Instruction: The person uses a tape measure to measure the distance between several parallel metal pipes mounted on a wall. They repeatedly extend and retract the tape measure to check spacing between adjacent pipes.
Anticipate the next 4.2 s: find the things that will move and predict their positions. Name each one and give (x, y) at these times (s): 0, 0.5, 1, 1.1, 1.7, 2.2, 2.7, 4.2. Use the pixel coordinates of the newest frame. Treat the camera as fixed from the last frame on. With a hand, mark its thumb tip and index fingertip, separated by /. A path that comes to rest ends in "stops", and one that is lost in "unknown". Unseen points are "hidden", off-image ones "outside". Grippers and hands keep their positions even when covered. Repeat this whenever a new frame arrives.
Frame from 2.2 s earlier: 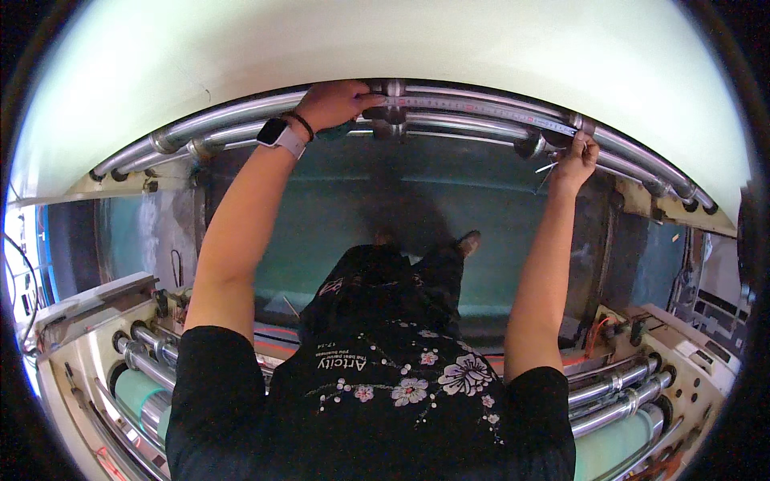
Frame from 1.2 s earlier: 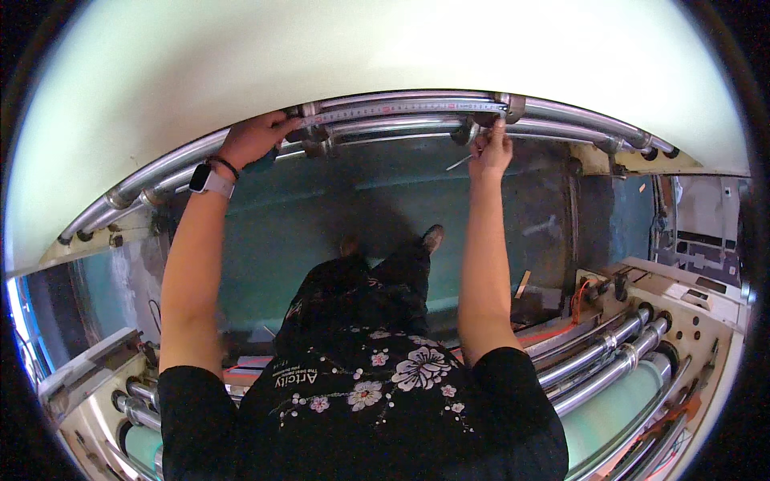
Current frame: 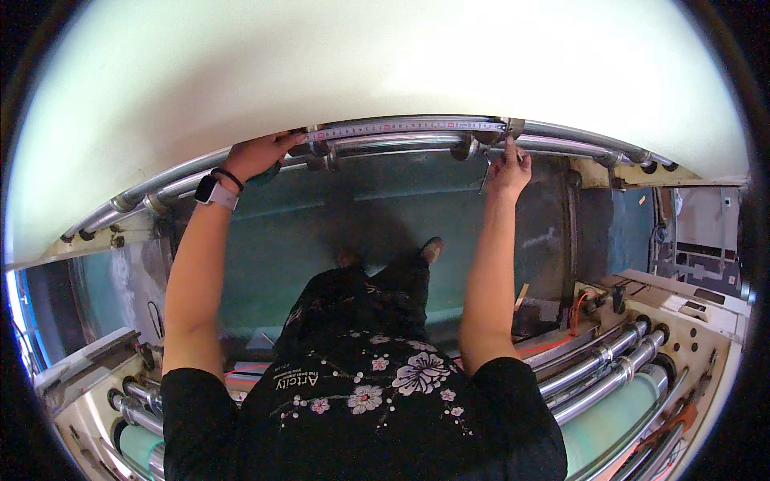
metal hex keys: (487, 172) (489, 167) (487, 165) (486, 166) (487, 162) (458, 171) (456, 170) (484, 166)
left hand: (300, 139)/(289, 142) (304, 137)/(296, 137) (307, 135)/(299, 131) (308, 136)/(300, 130) (314, 136)/(305, 118) (304, 136)/(289, 144) (303, 136)/(284, 148) (312, 136)/(304, 122)
right hand: (509, 138)/(513, 151) (508, 126)/(509, 135) (510, 126)/(512, 132) (511, 125)/(512, 131) (511, 126)/(514, 133) (499, 132)/(483, 138) (498, 133)/(483, 138) (513, 119)/(515, 133)

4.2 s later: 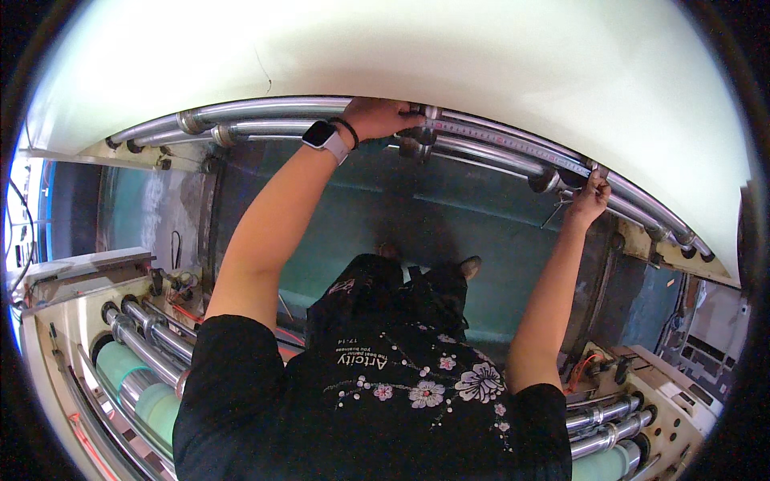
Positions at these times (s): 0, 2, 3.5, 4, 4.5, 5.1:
metal hex keys: (558, 204) (537, 201) (561, 206) stops
left hand: (422, 123)/(414, 107) (418, 119)/(395, 123) (418, 123)/(408, 108) (420, 122)/(410, 105) (422, 118)/(402, 114) (423, 122)/(403, 119)
right hand: (596, 171)/(593, 183) (580, 181)/(563, 179) (595, 173)/(592, 182) stops

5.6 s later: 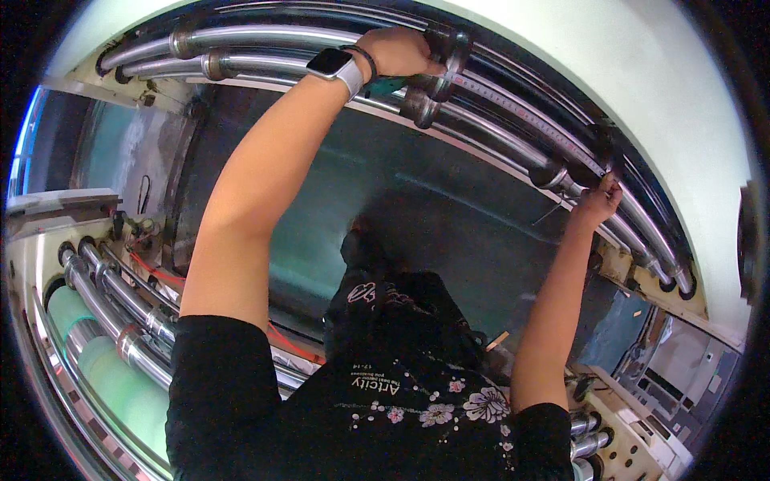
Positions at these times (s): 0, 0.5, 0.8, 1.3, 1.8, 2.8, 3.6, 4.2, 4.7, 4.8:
left hand: (444, 72)/(415, 67) (445, 72)/(419, 67) (435, 69)/(408, 69) (433, 70)/(401, 71) (432, 70)/(400, 72) (435, 71)/(402, 73) (440, 74)/(411, 71) stops
right hand: (612, 175)/(608, 178) (614, 178)/(608, 180) (606, 192)/(600, 199) (590, 181)/(574, 178) (590, 181)/(573, 176) (598, 177)/(599, 184) (603, 180)/(603, 185) stops

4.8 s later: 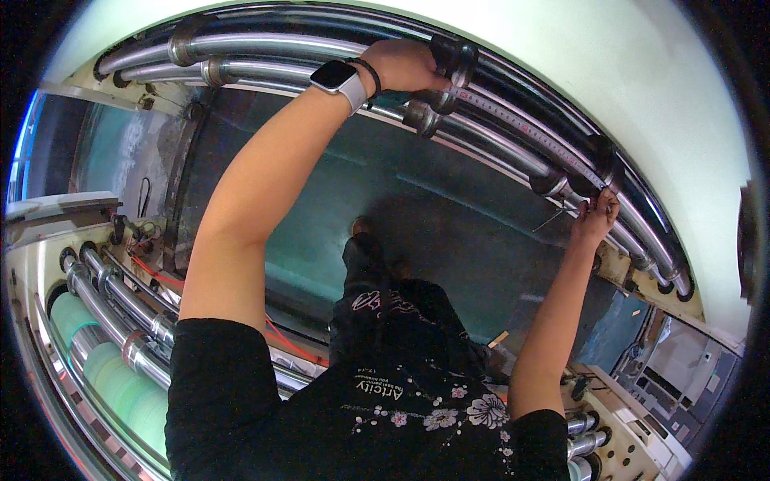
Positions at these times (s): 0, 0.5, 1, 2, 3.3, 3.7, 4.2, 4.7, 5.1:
left hand: (454, 86)/(418, 82) (454, 86)/(417, 80) (453, 86)/(418, 81) (440, 84)/(408, 83) (437, 84)/(404, 86) (436, 84)/(406, 80) (446, 86)/(416, 82) stops
right hand: (606, 189)/(606, 196) (606, 189)/(607, 195) (606, 190)/(607, 196) (588, 195)/(574, 197) (596, 188)/(597, 194) (602, 187)/(601, 191) stops

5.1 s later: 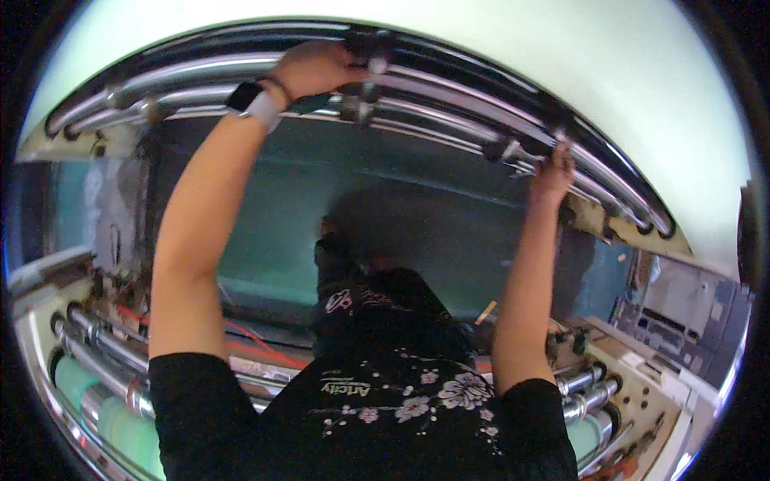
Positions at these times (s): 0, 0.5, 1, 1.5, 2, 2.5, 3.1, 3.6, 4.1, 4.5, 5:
metal hex keys: (526, 172) (502, 178) (502, 177) (503, 183) (517, 177) (519, 174) (516, 175) (515, 175) (516, 173) (517, 174) (505, 181)
right hand: (560, 145)/(559, 151) (547, 151)/(526, 146) (547, 152)/(526, 145) (547, 152)/(528, 152) (553, 143)/(554, 149) (556, 146)/(558, 149) (560, 146)/(560, 151) (561, 146)/(561, 151) (561, 145)/(562, 151) (558, 146)/(559, 150) (543, 152)/(526, 155)

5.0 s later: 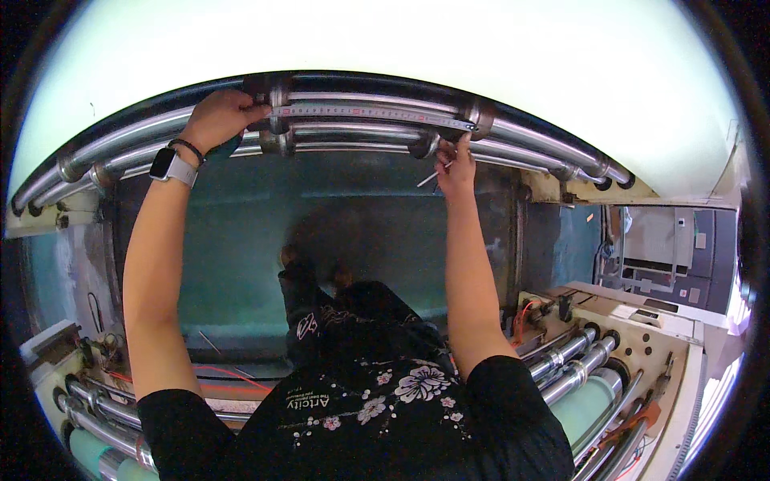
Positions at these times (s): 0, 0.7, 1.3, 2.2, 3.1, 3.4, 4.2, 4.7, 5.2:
left hand: (269, 108)/(244, 123) (266, 109)/(241, 121) (267, 108)/(243, 122) (268, 111)/(248, 121) (276, 106)/(251, 117) (274, 107)/(251, 116) (276, 105)/(253, 113) stops
right hand: (467, 136)/(453, 144) (466, 134)/(450, 135) (473, 134)/(475, 140) (476, 126)/(480, 128) (481, 125)/(483, 129) (482, 125)/(484, 129) (483, 122)/(486, 127) stops

